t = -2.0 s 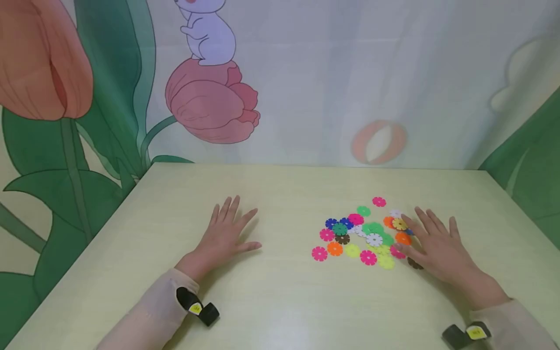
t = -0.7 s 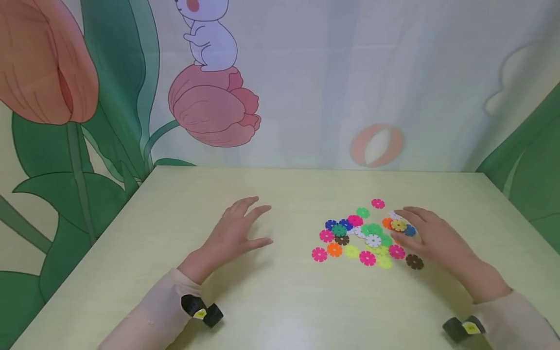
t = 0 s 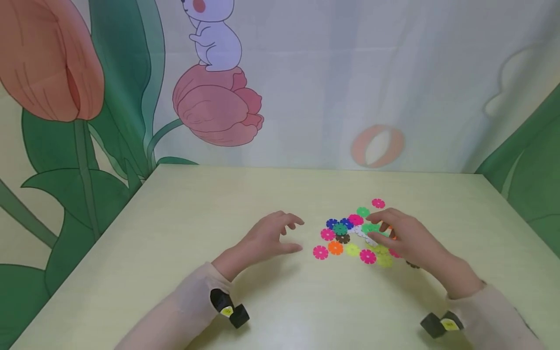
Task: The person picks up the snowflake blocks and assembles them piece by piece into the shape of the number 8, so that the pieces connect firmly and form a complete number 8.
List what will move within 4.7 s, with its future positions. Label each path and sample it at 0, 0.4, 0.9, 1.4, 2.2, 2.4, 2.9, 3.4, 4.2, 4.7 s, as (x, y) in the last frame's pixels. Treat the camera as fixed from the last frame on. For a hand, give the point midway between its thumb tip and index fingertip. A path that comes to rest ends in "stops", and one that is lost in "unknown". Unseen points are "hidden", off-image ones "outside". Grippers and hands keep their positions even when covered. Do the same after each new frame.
pink snowflake block: (321, 253) (321, 253) (321, 253) (321, 252) (320, 253) (319, 250) (318, 246) (320, 242) stops
left hand: (300, 231) (310, 237) (318, 242) (319, 245) (318, 247) (318, 243) (319, 241) (321, 240) stops
right hand: (362, 226) (347, 233) (333, 239) (330, 243) (330, 243) (330, 242) (329, 243) (328, 241) (329, 238) (329, 236)

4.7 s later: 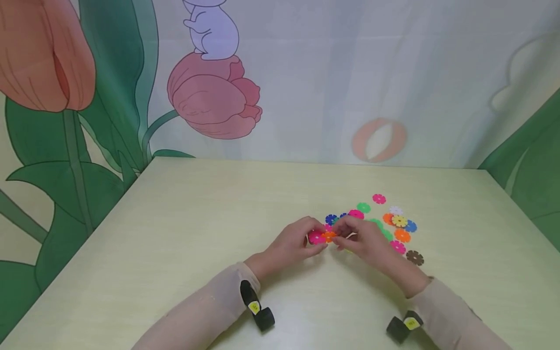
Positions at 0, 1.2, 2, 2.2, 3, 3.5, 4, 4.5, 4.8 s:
orange snowflake block: (328, 236) (325, 231) (327, 231) (326, 231) (323, 229) (318, 237) stops
yellow snowflake block: hidden (351, 241) (340, 232) (339, 232) (332, 232) (328, 236) stops
right hand: (328, 232) (344, 237) (337, 227) (336, 228) (329, 225) (326, 229) (330, 228) (351, 238) (357, 250)

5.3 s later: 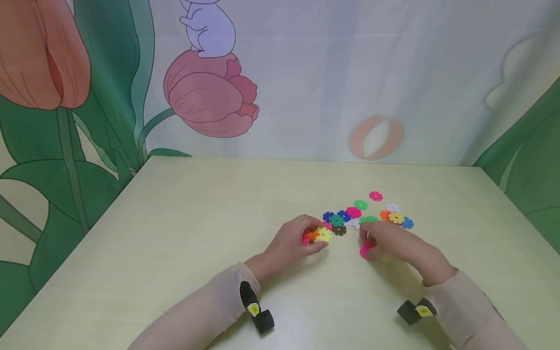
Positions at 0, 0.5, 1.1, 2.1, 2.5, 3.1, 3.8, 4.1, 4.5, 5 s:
yellow snowflake block: (323, 235) (322, 233) (320, 230) (319, 230) (321, 227) (315, 234) (310, 231) stops
pink snowflake block: (366, 251) (356, 239) (337, 235) (329, 232) (331, 228) (328, 233) (325, 229) stops
right hand: (356, 246) (349, 236) (335, 235) (326, 236) (329, 231) (328, 234) (358, 226) (362, 230) (362, 228) (352, 226)

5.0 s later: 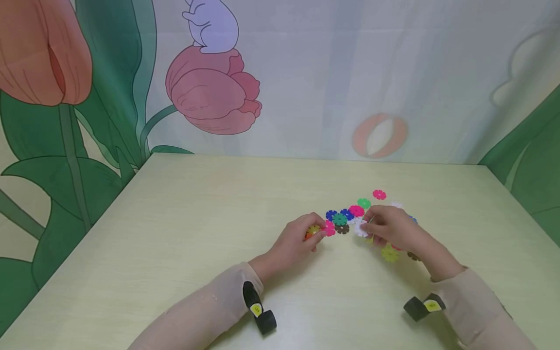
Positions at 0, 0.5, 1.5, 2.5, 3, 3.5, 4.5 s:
pink snowflake block: (328, 227) (329, 228) (328, 228) (319, 233) (316, 231) (315, 231) (309, 227)
white snowflake block: (361, 229) (344, 232) (338, 231) (329, 232) (326, 230) (325, 229) (320, 223)
right hand: (356, 224) (341, 228) (333, 226) (337, 226) (345, 218) (335, 216) (337, 218)

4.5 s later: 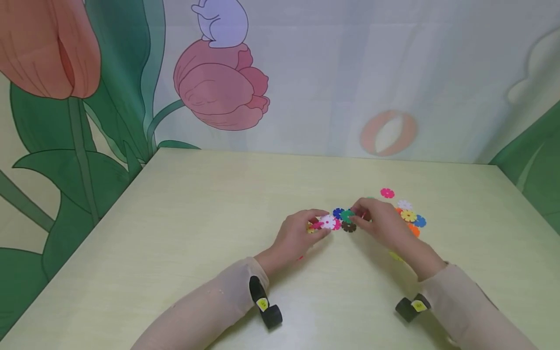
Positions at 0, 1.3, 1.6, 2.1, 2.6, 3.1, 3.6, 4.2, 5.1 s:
pink snowflake block: (301, 258) hidden hidden (317, 270) (312, 278) stops
yellow snowflake block: (311, 228) (313, 233) (312, 233) (319, 248) (314, 256) (312, 253) stops
white snowflake block: (327, 222) (328, 225) (328, 224) (328, 226) (322, 233) (318, 229) stops
dark green snowflake block: (347, 216) (339, 228) (338, 227) (340, 227) (334, 232) (331, 227) stops
left hand: (326, 219) (327, 222) (328, 221) (330, 222) (331, 230) (328, 226) stops
right hand: (345, 216) (336, 228) (337, 227) (339, 225) (333, 229) (344, 223) (342, 222) (344, 221) (338, 223)

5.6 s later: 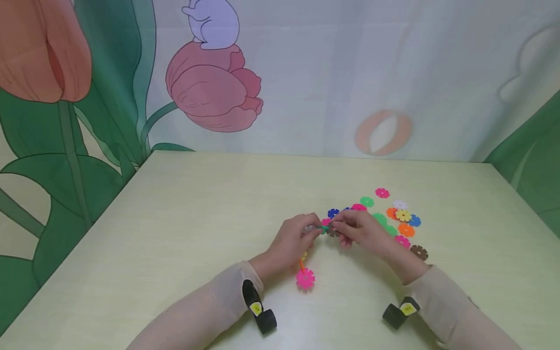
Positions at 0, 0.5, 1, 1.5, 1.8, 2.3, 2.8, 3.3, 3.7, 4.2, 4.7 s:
dark green snowflake block: (324, 228) (321, 229) (317, 233) (312, 233) stops
brown snowflake block: (333, 229) (332, 228) (327, 230) (324, 229) stops
right hand: (327, 224) (329, 222) (326, 225) (331, 222) (340, 214) (344, 209) (344, 211) stops

